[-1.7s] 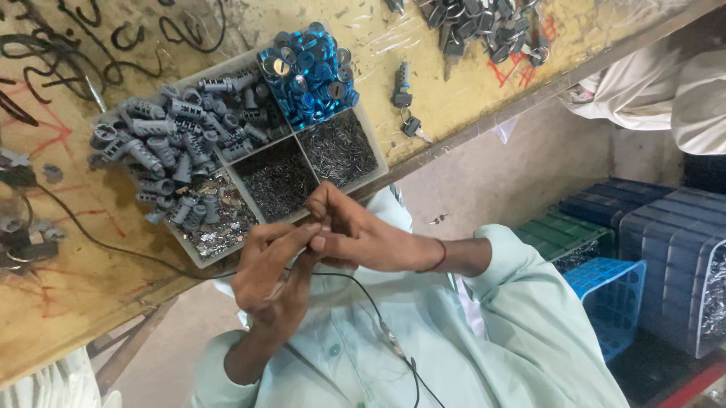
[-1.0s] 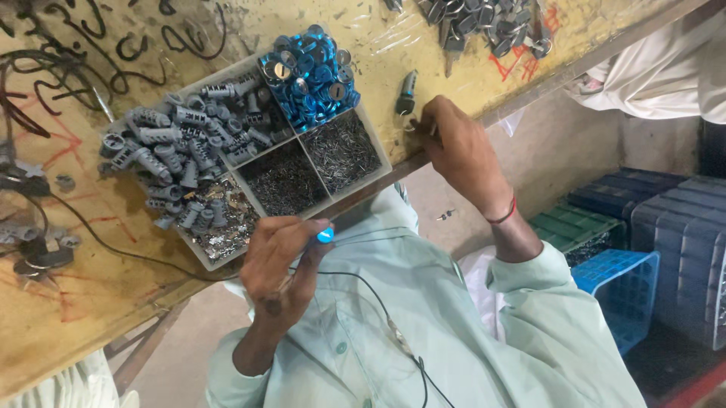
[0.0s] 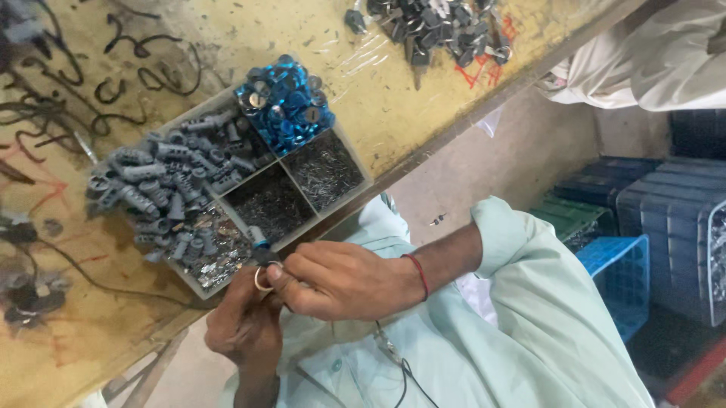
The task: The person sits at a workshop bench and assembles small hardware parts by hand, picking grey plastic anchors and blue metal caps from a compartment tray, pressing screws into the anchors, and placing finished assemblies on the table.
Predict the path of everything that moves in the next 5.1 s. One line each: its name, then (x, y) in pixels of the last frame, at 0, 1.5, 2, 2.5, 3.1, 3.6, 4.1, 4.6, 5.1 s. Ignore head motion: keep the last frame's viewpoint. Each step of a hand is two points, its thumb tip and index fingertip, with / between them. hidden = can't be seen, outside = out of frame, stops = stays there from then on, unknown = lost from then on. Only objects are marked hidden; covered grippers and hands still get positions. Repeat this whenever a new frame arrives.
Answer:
left hand: (279, 286)/(264, 269) (234, 263)/(228, 254) (240, 276)/(229, 268) (257, 256)/(247, 248) (273, 254)/(265, 246) (277, 253)/(266, 251) (278, 264)/(266, 256) (282, 251)/(280, 246) (287, 250)/(285, 244)
right hand: (293, 290)/(279, 276) (299, 217)/(287, 207) (296, 220)/(291, 211) (290, 225)/(289, 213) (283, 247)/(285, 246) (291, 261)/(292, 239) (282, 260)/(270, 239) (340, 178)/(335, 167) (313, 226)/(311, 214)

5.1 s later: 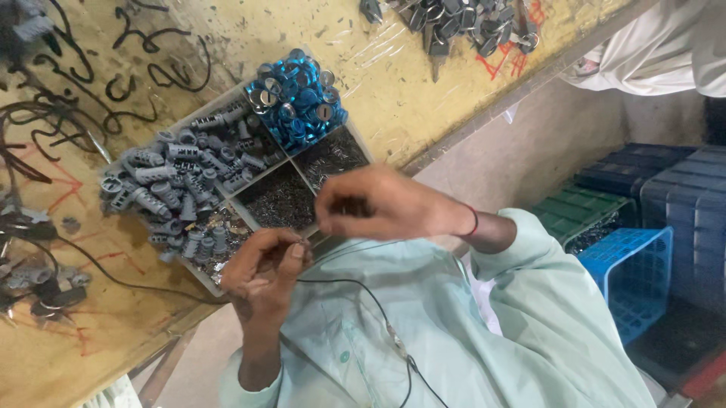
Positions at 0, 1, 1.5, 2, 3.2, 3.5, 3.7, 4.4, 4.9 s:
grey plastic lock cylinder: hidden hidden hidden hidden hidden hidden (260, 213) (300, 231) (311, 245)
left hand: (298, 246)/(296, 241) (297, 265)/(295, 261) (287, 257)/(289, 250) (296, 253)/(292, 246) (299, 255)/(295, 251) (298, 257)/(294, 250) (281, 254)/(281, 249) (297, 239)/(299, 241) (308, 252)/(305, 254)
right hand: (324, 226)/(322, 214) (325, 271)/(302, 271) (303, 208)/(292, 206) (273, 176)/(264, 161) (239, 175)/(235, 164) (250, 171)/(229, 148) (277, 216)/(245, 195) (331, 218)/(290, 220) (338, 228)/(300, 234)

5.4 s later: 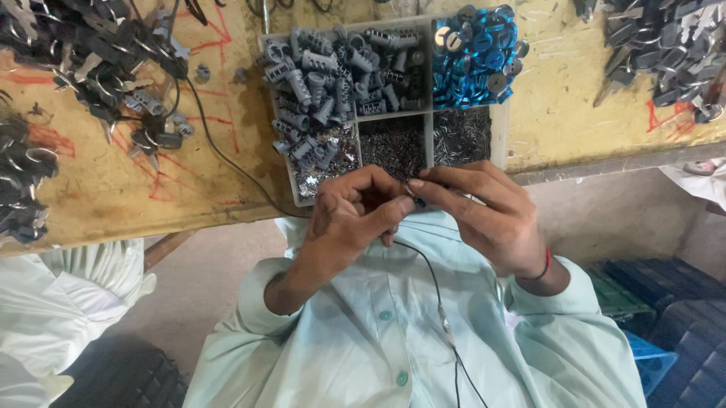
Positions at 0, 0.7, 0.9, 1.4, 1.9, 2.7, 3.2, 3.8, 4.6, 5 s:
grey plastic lock cylinder: (415, 199) (426, 196) (425, 199) (388, 200) (379, 218) (381, 192) (407, 193) (425, 190) (391, 217) (385, 189)
blue metal cap: hidden hidden hidden hidden hidden hidden hidden (435, 197) (404, 223) (399, 191)
left hand: (407, 205)/(401, 205) (426, 209)/(421, 183) (414, 200)/(413, 184) (379, 194)/(377, 190) (374, 220)/(367, 218) (387, 188)/(390, 178) (408, 196)/(413, 185) (412, 212)/(423, 199) (406, 220)/(411, 205) (403, 192)/(404, 178)
right hand: (449, 205)/(419, 184) (430, 205)/(432, 175) (422, 215)/(426, 185) (417, 208)/(420, 190) (420, 222)/(416, 206) (447, 152)/(449, 136) (462, 108)/(472, 88) (456, 194)/(450, 187) (479, 147)/(469, 144) (533, 69)/(564, 41)

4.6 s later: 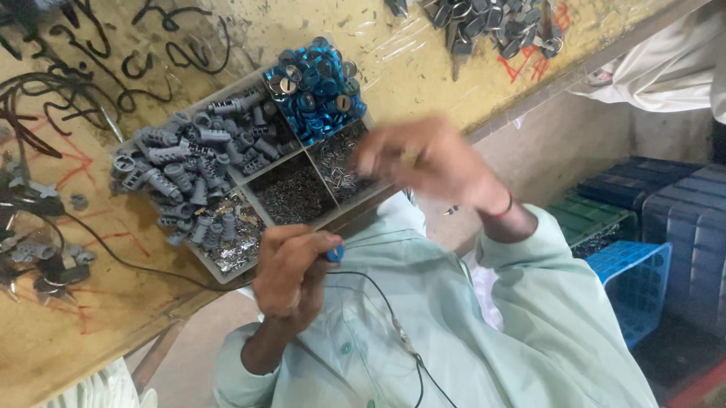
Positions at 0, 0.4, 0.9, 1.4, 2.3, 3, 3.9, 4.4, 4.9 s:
grey plastic lock cylinder: (327, 249) (314, 225) (308, 231) (313, 232) hidden (376, 91) stops
blue metal cap: (335, 253) (322, 224) (318, 229) (322, 233) hidden hidden (386, 95) stops
pair of black-headed keys on a ring: (397, 6) (397, 6) (444, 45) (348, 229) hidden (404, 103) stops
left hand: (335, 250)/(328, 237) (323, 225)/(316, 213) (316, 231)/(315, 221) (314, 233)/(310, 220) (343, 260)/(340, 254) (252, 249)/(242, 242) (256, 250)/(247, 241) (256, 256)/(245, 252) (282, 245)/(280, 238)
right hand: (361, 162)/(351, 163) (396, 67)/(407, 35) (446, 53)/(454, 54) (349, 233)/(341, 204) (362, 250)/(336, 224) (368, 141)/(364, 115) (307, 214)/(299, 196) (299, 208)/(295, 191) (301, 223)/(301, 215)

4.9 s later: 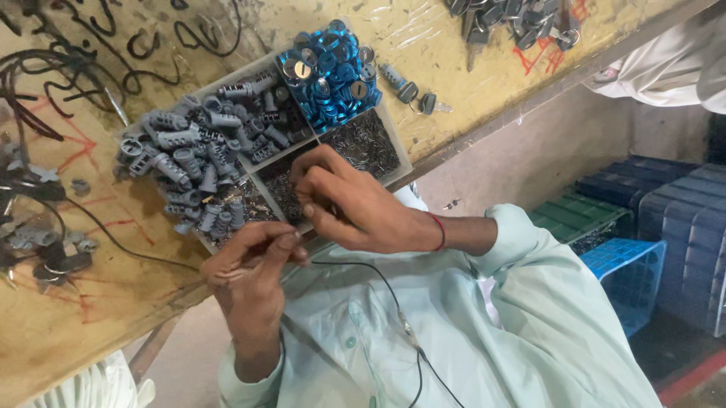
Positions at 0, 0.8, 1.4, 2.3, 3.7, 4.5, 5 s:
left hand: (289, 236)/(287, 229) (294, 227)/(288, 220) (306, 223)/(305, 218) (318, 228)/(314, 222) (328, 227)/(334, 219) (329, 228)/(331, 220) (342, 229)/(337, 228)
right hand: (310, 214)/(310, 206) (311, 228)/(313, 222) (359, 184)/(356, 171) (366, 163)/(369, 152) (321, 147)/(314, 139) (360, 192)/(335, 187) (367, 202)/(341, 205)

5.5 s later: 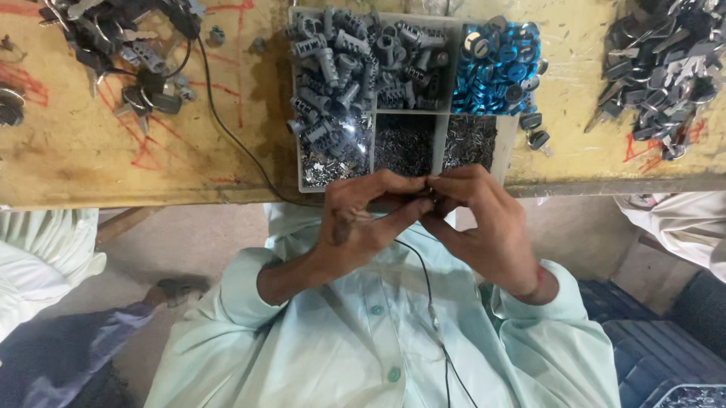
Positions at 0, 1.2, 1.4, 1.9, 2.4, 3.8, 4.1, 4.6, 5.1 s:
pair of black-headed keys on a ring: (534, 131) (534, 131) (534, 131) (534, 131) (561, 150) (436, 165) (427, 166) (494, 259) hidden
grey plastic lock cylinder: (431, 194) (444, 188) (461, 173) (435, 225) (446, 197) (425, 189) (415, 189) (466, 270) hidden
blue metal cap: hidden (464, 188) (470, 169) (441, 224) (455, 199) (431, 182) (421, 181) (471, 265) hidden
left hand: (428, 208)/(427, 184) (426, 212)/(435, 206) (441, 202)/(449, 199) (437, 228)/(441, 206) (449, 203)/(458, 182) (432, 200)/(419, 172) (424, 193)/(415, 171) (384, 224)/(380, 224) (345, 167)/(339, 154)
right hand: (424, 203)/(434, 172) (477, 184)/(473, 175) (477, 169)/(486, 173) (455, 215)/(453, 182) (561, 154)/(571, 143) (440, 192)/(452, 176) (431, 189)/(441, 176) (465, 301)/(421, 233) (409, 159)/(419, 145)

